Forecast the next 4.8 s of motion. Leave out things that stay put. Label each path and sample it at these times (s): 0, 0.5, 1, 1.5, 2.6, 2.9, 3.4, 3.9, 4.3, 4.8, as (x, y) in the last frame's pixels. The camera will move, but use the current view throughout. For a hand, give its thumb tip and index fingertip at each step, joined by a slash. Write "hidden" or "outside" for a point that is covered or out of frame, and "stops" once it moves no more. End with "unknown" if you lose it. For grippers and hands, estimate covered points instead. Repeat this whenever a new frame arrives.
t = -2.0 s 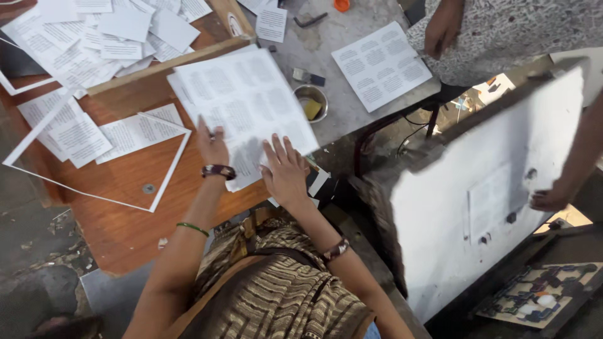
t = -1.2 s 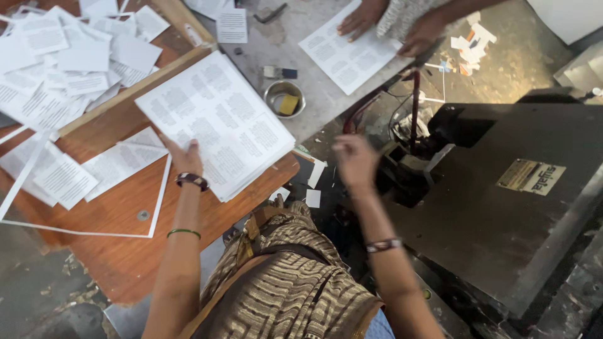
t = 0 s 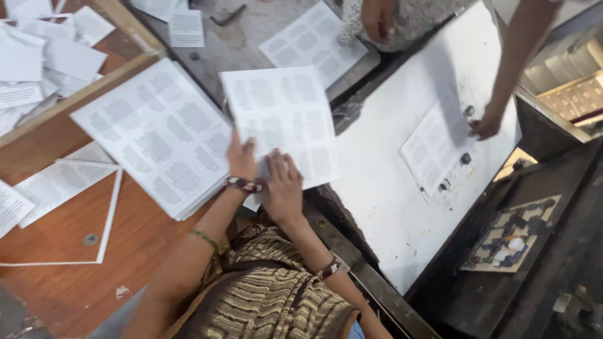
printed sheet: (281, 127) (168, 133) (169, 136) (160, 137) hidden hidden hidden hidden hidden hidden
printed sheet: (437, 146) hidden hidden hidden (168, 134) (169, 134) (165, 134) (165, 134) (165, 134) hidden
printed sheet: (313, 45) (313, 45) (313, 45) (313, 45) hidden hidden hidden hidden (341, 131) (167, 133)
left hand: (252, 139)/(238, 125) (148, 154)/(123, 139) (142, 145)/(92, 127) (197, 142)/(190, 125) (146, 155)/(126, 140) (131, 163)/(98, 150) (135, 155)/(97, 141) (211, 157)/(203, 137) (290, 148)/(282, 128) (149, 150)/(132, 136)
right hand: (262, 178)/(272, 155) (206, 187)/(203, 162) (276, 163)/(273, 153) (556, 179)/(551, 179) (197, 190)/(198, 163) (204, 188)/(201, 165) (400, 135)/(387, 142) (487, 187)/(489, 188) (317, 170)/(330, 154) (200, 186)/(198, 159)

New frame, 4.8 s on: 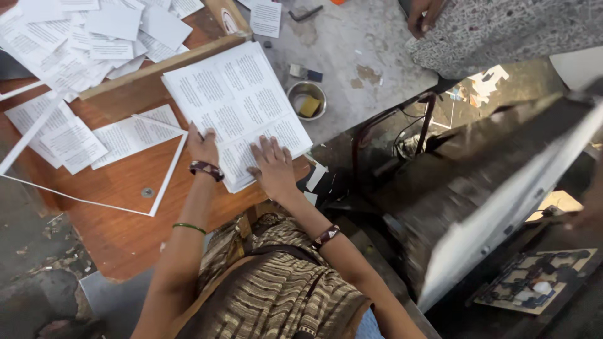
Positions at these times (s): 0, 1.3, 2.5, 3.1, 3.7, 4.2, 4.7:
stack of printed sheets: (236, 117) (236, 117) (235, 115) (238, 120) (231, 129) (224, 121) (226, 123)
left hand: (211, 124)/(200, 108) (289, 146)/(287, 126) (207, 141)/(203, 130) (199, 144)/(196, 142) (194, 178)/(212, 183) (190, 175)/(209, 173) (192, 174)/(208, 173)
right hand: (249, 167)/(253, 142) (584, 230)/(577, 225) (306, 106)/(304, 102) (287, 96)/(289, 92) (300, 142)/(292, 151) (287, 134)/(280, 144) (281, 139)/(281, 146)

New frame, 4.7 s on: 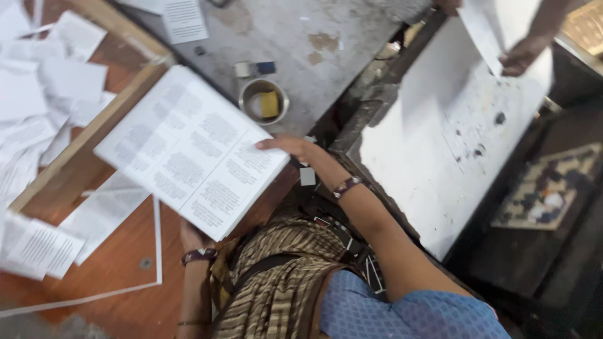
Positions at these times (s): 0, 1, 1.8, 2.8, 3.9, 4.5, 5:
stack of printed sheets: (192, 153) (250, 151) outside outside outside outside outside
left hand: (181, 210)/(197, 200) (215, 174)/(221, 172) outside outside outside outside outside
right hand: (257, 146)/(259, 148) (308, 154)/(304, 153) (188, 318)/(181, 290) outside outside outside outside

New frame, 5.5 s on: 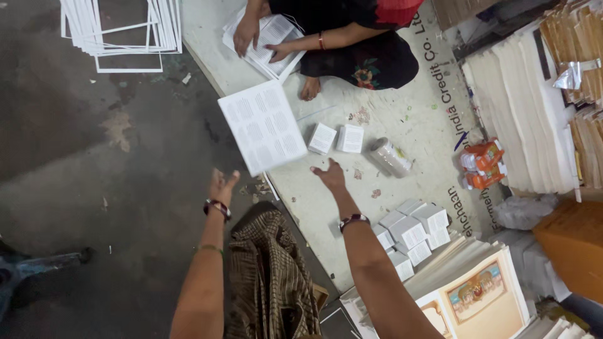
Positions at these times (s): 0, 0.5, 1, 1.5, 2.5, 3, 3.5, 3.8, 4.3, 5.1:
left hand: (242, 161)/(213, 157) (235, 292)/(227, 275) outside outside outside outside outside outside outside outside
right hand: (301, 162)/(326, 148) (237, 270)/(238, 250) outside outside outside outside outside outside outside outside

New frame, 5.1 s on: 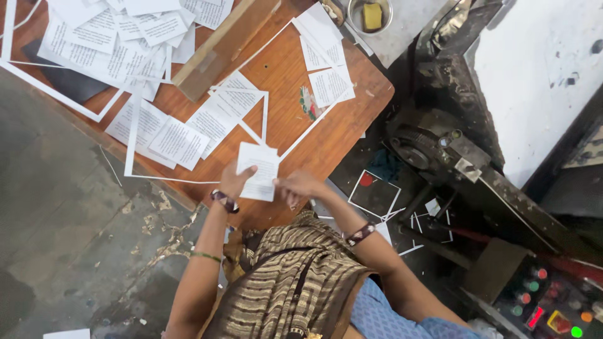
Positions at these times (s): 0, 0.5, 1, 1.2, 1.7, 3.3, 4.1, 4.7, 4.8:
printed card strip, split into a bunch: (257, 171) (239, 189) (171, 205) (245, 159) (244, 140) (246, 163) stops
small printed card: (321, 49) (321, 49) (321, 49) (321, 49) (321, 49) (321, 49) (307, 43) (332, 83) (332, 91)
white paper offcut frame: (273, 94) (251, 105) (273, 67) (270, 51) (343, 83) hidden hidden hidden hidden
left hand: (256, 167)/(254, 159) (235, 188)/(234, 175) (169, 206)/(161, 194) (241, 159)/(230, 146) (231, 134)/(228, 122) (102, 302)/(98, 303) (279, 149)/(274, 138) (256, 172)/(249, 164) (251, 174)/(242, 168)
right hand: (274, 182)/(284, 198) (316, 117)/(304, 112) (329, 72)/(321, 68) (306, 67)/(301, 74) (353, 107)/(341, 120) (318, 71)/(342, 49) (311, 57)/(309, 15) (335, 85)/(325, 58) (337, 97)/(330, 65)

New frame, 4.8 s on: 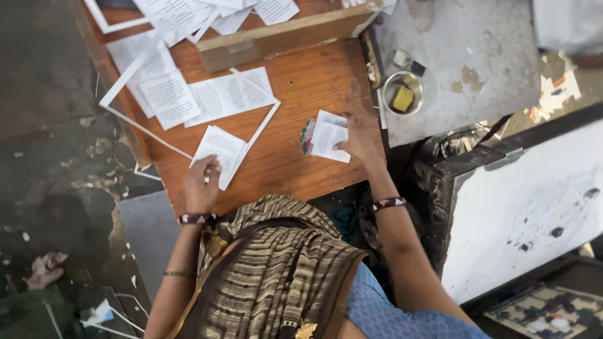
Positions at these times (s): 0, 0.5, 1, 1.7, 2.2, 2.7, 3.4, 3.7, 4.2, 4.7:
printed card strip, split into a bunch: (220, 154) (231, 146) (228, 148) (221, 147) (212, 151) (222, 160) (214, 152) stops
small printed card: (332, 139) (324, 138) (255, 163) (254, 151) (219, 161) (235, 165) (232, 156) (231, 160) (221, 152) (221, 152)
small printed card: (330, 130) (318, 144) (256, 172) (249, 162) (214, 174) (232, 176) (219, 163) hidden hidden hidden
left hand: (217, 166)/(213, 156) (240, 159)/(210, 139) (217, 141)/(209, 140) (212, 150)/(205, 141) (200, 157)/(193, 144) (227, 142)/(215, 133) (182, 140)/(182, 137) (189, 155)/(188, 153) (218, 159)/(201, 157) (177, 113)/(172, 118)
right hand: (335, 146)/(345, 116) (334, 138)/(342, 123) (268, 149)/(256, 139) (265, 140)/(261, 129) (240, 157)/(234, 153) (245, 159)/(235, 156) (236, 140)/(235, 134) (222, 148)/(216, 140) (257, 99)/(270, 75) (267, 100)/(273, 79)

